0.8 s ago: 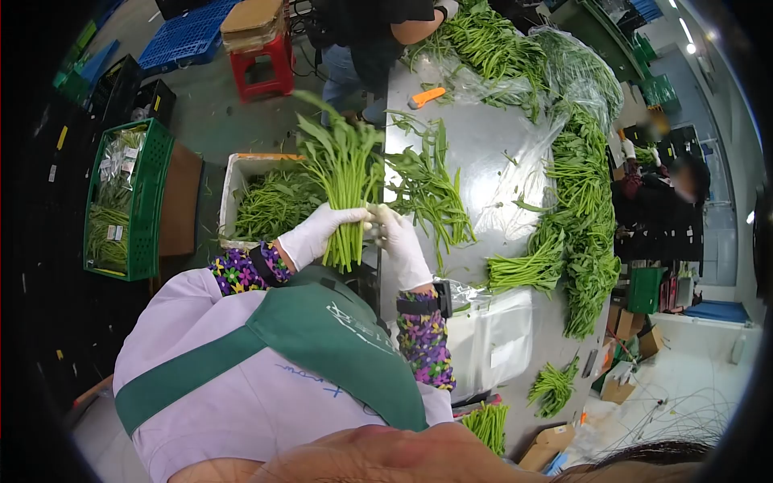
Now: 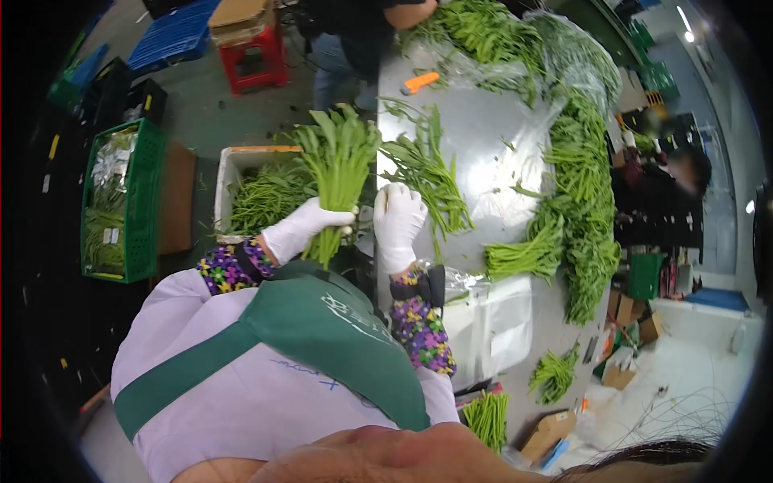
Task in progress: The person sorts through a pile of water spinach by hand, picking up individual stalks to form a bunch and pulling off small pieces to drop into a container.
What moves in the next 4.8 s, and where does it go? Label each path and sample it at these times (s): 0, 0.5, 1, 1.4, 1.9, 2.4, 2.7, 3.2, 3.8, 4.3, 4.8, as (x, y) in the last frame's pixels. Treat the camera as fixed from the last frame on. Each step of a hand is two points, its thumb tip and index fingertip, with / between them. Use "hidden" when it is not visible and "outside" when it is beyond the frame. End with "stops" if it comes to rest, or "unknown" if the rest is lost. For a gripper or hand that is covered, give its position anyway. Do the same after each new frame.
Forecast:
bunch of water spinach: (338, 179) (314, 179) (356, 174) (363, 183) (352, 188) (345, 189) (335, 178) (344, 177) (323, 175) (323, 172) (358, 171)
leafy water spinach stalk: hidden (441, 190) (425, 185) (410, 180) (398, 174) (397, 173) (380, 173) hidden hidden hidden hidden
leafy water spinach stalk: hidden hidden hidden hidden hidden hidden hidden (444, 179) (444, 177) (465, 178) (387, 189)
left hand: (351, 215)/(353, 210) (326, 184)/(333, 177) (384, 211)/(381, 206) (384, 219)/(384, 211) (375, 212)/(376, 208) (364, 212)/(364, 208) (357, 208)/(356, 204) (366, 206)/(367, 199) (338, 194)/(343, 180) (342, 188)/(342, 178) (384, 205)/(383, 195)
right hand: (376, 192)/(379, 192) (471, 225)/(477, 225) (423, 226)/(424, 231) (375, 229)/(377, 235) (389, 217)/(398, 221) (380, 201)/(371, 196) (368, 212)/(370, 208) (380, 226)/(380, 223) (448, 218)/(454, 223) (456, 226)/(451, 228) (385, 227)/(386, 232)

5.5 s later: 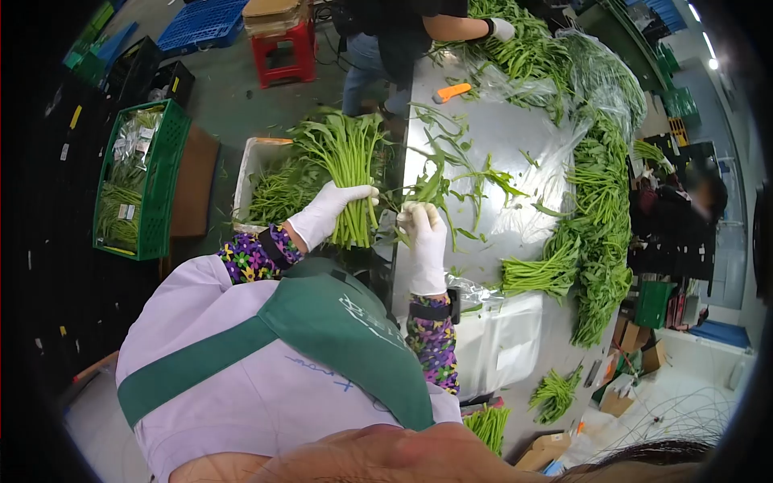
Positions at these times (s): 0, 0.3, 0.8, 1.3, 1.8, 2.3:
bunch of water spinach: (348, 171) (348, 170) (352, 163) (357, 152) (356, 147) (405, 200)
left hand: (369, 189)/(370, 184) (368, 190)/(371, 182) (373, 181)/(377, 170) (380, 163)/(380, 153) (378, 187)/(382, 169) (366, 265)/(381, 244)
right hand: (415, 207)/(408, 207) (376, 215)/(379, 212) (386, 205)/(384, 206) (414, 193)/(404, 180) (345, 217)/(370, 184) (391, 249)/(402, 235)

